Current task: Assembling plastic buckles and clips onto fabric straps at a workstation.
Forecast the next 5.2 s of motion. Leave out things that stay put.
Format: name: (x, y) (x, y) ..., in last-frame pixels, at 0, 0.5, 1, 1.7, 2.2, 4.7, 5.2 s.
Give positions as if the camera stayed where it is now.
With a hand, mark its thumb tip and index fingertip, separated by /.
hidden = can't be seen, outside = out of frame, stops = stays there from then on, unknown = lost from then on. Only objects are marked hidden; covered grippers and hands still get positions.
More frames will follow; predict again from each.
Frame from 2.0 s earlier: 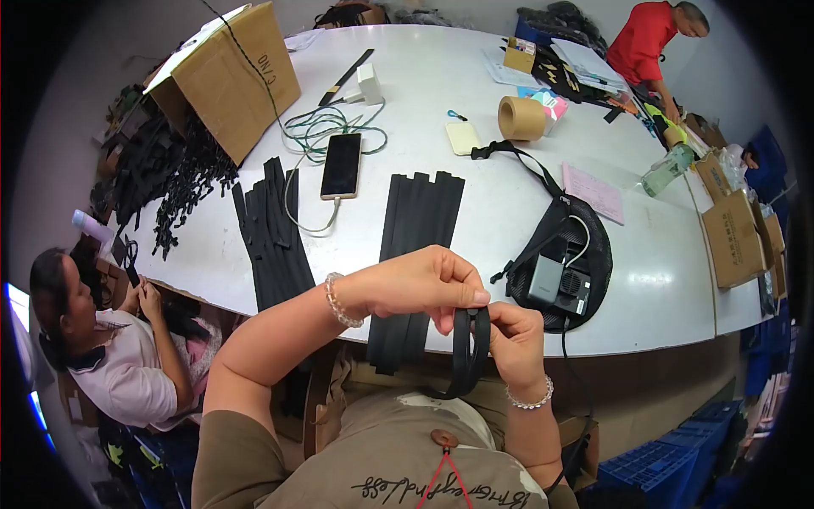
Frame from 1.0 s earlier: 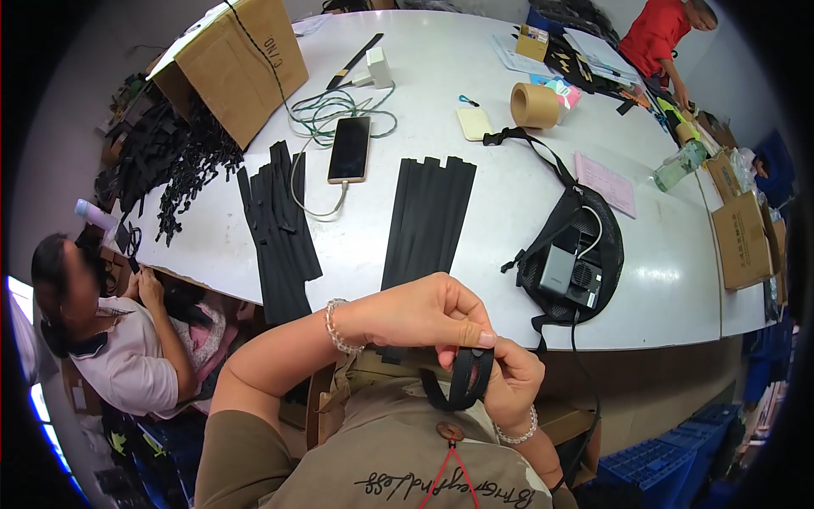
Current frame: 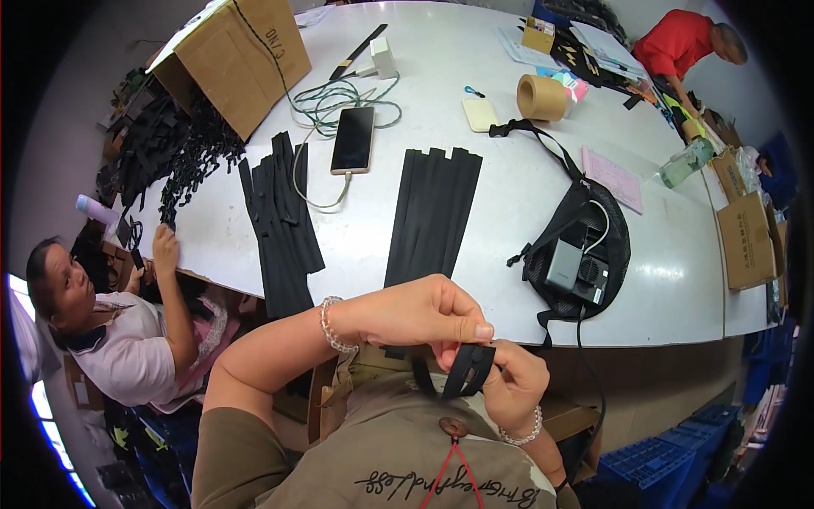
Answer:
black zipper strip with slider: (463, 374) (457, 378) (446, 383) (485, 332) (468, 316) hidden hidden
black zipper strip: hidden hidden hidden hidden hidden (433, 198) (531, 267)
left hand: (488, 338)/(480, 354) (483, 336)/(471, 352) (483, 319)/(470, 340) (498, 314)/(511, 311) (466, 247)/(477, 251) (426, 241)/(425, 216) (493, 351)/(509, 330)
right hand: (478, 362)/(477, 359) (474, 360)/(474, 356) (460, 379)/(458, 372) (491, 333)/(481, 329) (475, 331)/(469, 325) unknown

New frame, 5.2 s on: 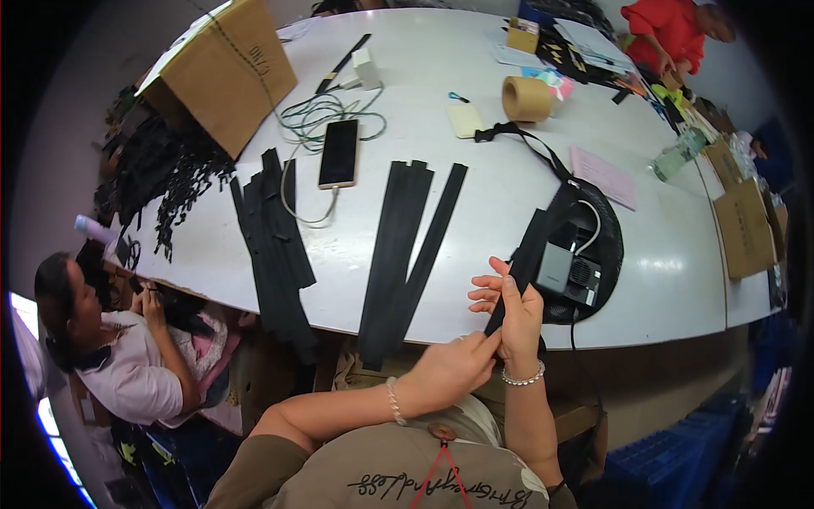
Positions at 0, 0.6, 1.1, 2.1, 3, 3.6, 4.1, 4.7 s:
black zipper strip: (519, 274) (484, 332) (419, 276) (487, 346) (482, 359) (474, 353) (479, 361) (500, 351)
left hand: (484, 359)/(499, 338) (480, 307)/(481, 313) (343, 231)/(340, 240) (494, 318)/(497, 315) (493, 319)/(500, 321) (480, 306)/(483, 319) (495, 293)/(499, 297) (491, 271)/(490, 267)
right hand: (506, 280)/(495, 264) (480, 342)/(449, 345) (514, 343)/(512, 328) (495, 341)/(488, 332) (503, 327)/(505, 340) (497, 329)/(496, 333) (491, 325)/(503, 325) (516, 319)/(525, 309)

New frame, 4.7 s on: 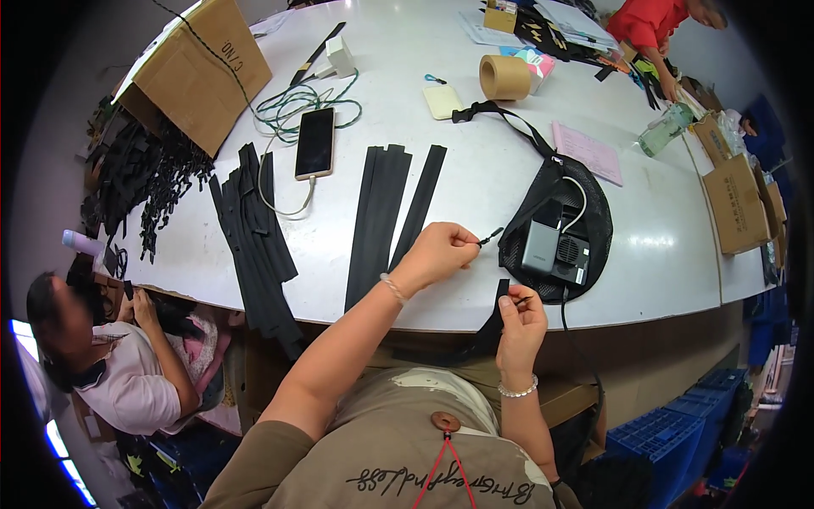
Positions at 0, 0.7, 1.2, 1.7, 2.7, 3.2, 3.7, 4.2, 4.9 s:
black zipper strip: (488, 333) (492, 325) (482, 326) (484, 327) (480, 341) (481, 343) (469, 334) (460, 330) (441, 334)
black zipper slider with pull tab: (488, 238) (468, 279) (456, 291) (474, 294) (474, 301) (475, 303) (474, 292) (467, 287) (458, 289)
left hand: (474, 252)/(474, 248) (467, 290)/(478, 290) (472, 303)/(471, 293) (466, 298)/(472, 283) (464, 304)/(469, 293) (466, 307)/(472, 297) (466, 302)/(476, 286) (456, 290)/(465, 283) (453, 285)/(466, 281)
right hand: (503, 300)/(511, 289) (500, 304)/(501, 298) (493, 299)/(489, 296) (493, 301)/(490, 300) (482, 315)/(480, 321) (482, 315)/(482, 321) (477, 306)/(476, 306) (469, 316)/(477, 302) (479, 314)/(477, 325)

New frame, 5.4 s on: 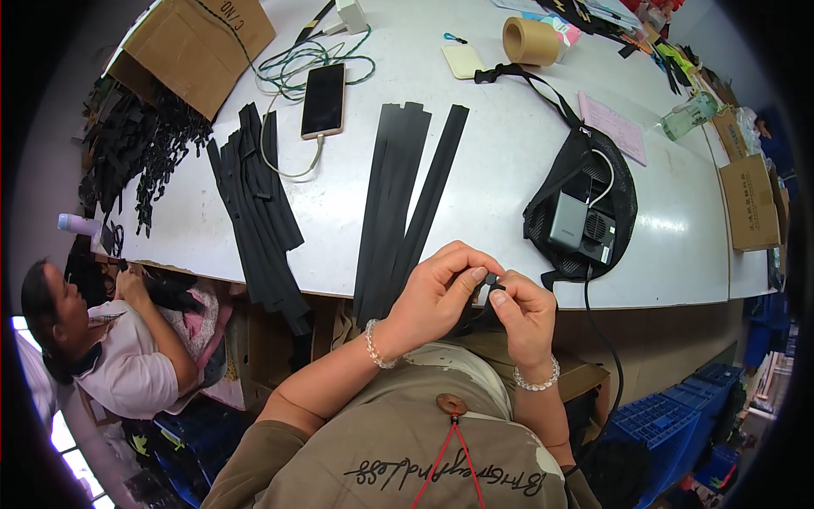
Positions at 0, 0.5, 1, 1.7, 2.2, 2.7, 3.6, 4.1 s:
black zipper strip: (476, 312) (480, 312) (485, 315) (483, 325) (484, 336) (474, 338) stops
black zipper slider with pull tab: (491, 280) (493, 284) (487, 284) (488, 298) (489, 314) (478, 312) stops
left hand: (481, 272)/(494, 276) (481, 275)/(496, 279) (485, 294)/(499, 276) (484, 312)/(496, 294) (485, 328)/(491, 312) (471, 318)/(470, 315) stops
right hand: (496, 296)/(498, 307) (495, 294)/(500, 308) (503, 291)/(500, 299) (501, 305)/(501, 312) (501, 321)/(499, 325) (486, 319)/(484, 319) stops

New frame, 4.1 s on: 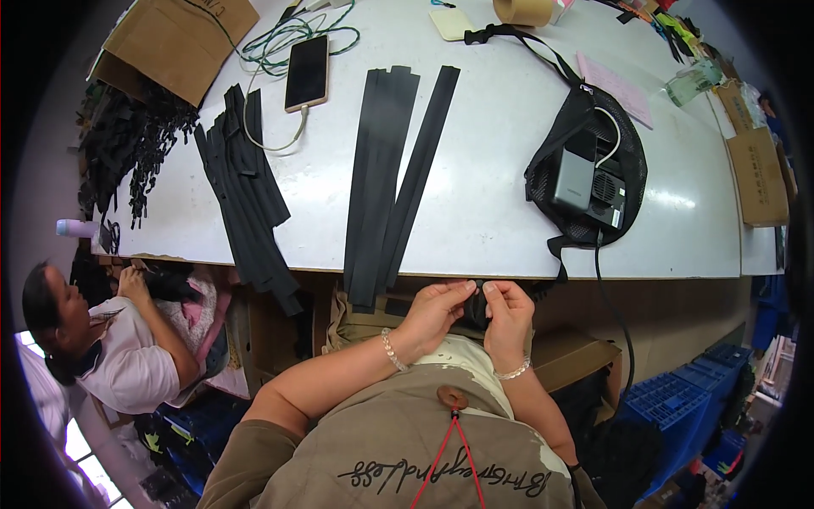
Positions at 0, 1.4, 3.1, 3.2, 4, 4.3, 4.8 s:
black zipper slider with pull tab: (480, 285) (485, 290) (487, 277) (487, 279) (490, 291) (489, 294) (496, 285)
left hand: (470, 285)/(474, 289) (479, 311)/(478, 306) (486, 303)/(488, 295) (485, 303)/(487, 295) (481, 301)/(486, 290) (478, 302)/(480, 293) (477, 301)/(479, 295)
right hand: (488, 287)/(486, 288) (498, 310)/(500, 303) (513, 297)/(500, 280) (511, 299)/(500, 281) (494, 306)/(502, 290) (492, 307)/(497, 290) (492, 309)/(503, 302)

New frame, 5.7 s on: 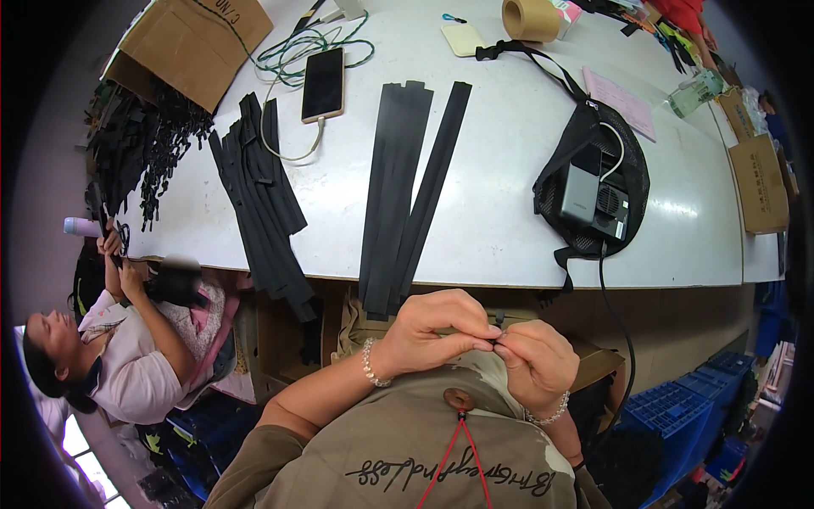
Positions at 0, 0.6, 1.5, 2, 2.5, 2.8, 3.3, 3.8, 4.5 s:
black zipper strip: (491, 340) (474, 331) (475, 319) (476, 319) (479, 318) (489, 320) (475, 324) (484, 318) (478, 318)
black zipper slider with pull tab: (497, 328) (484, 312) (482, 294) (482, 295) (487, 294) (495, 301) (500, 310) (494, 306) (502, 301)
left hand: (487, 347)/(495, 335) (476, 319)/(481, 308) (473, 295)/(483, 299) (470, 293)/(479, 297) (476, 294)/(484, 298) (485, 320)/(488, 312) (491, 331)/(491, 321) (492, 326)/(492, 318) (488, 323)/(493, 317)
right hand: (498, 345)/(506, 340) (490, 319)/(490, 320) (491, 298)/(489, 299) (491, 298)/(489, 300) (497, 300)/(497, 300) (505, 317)/(509, 313) (508, 326)/(513, 318) (497, 318)/(498, 307) (501, 318)/(507, 305)

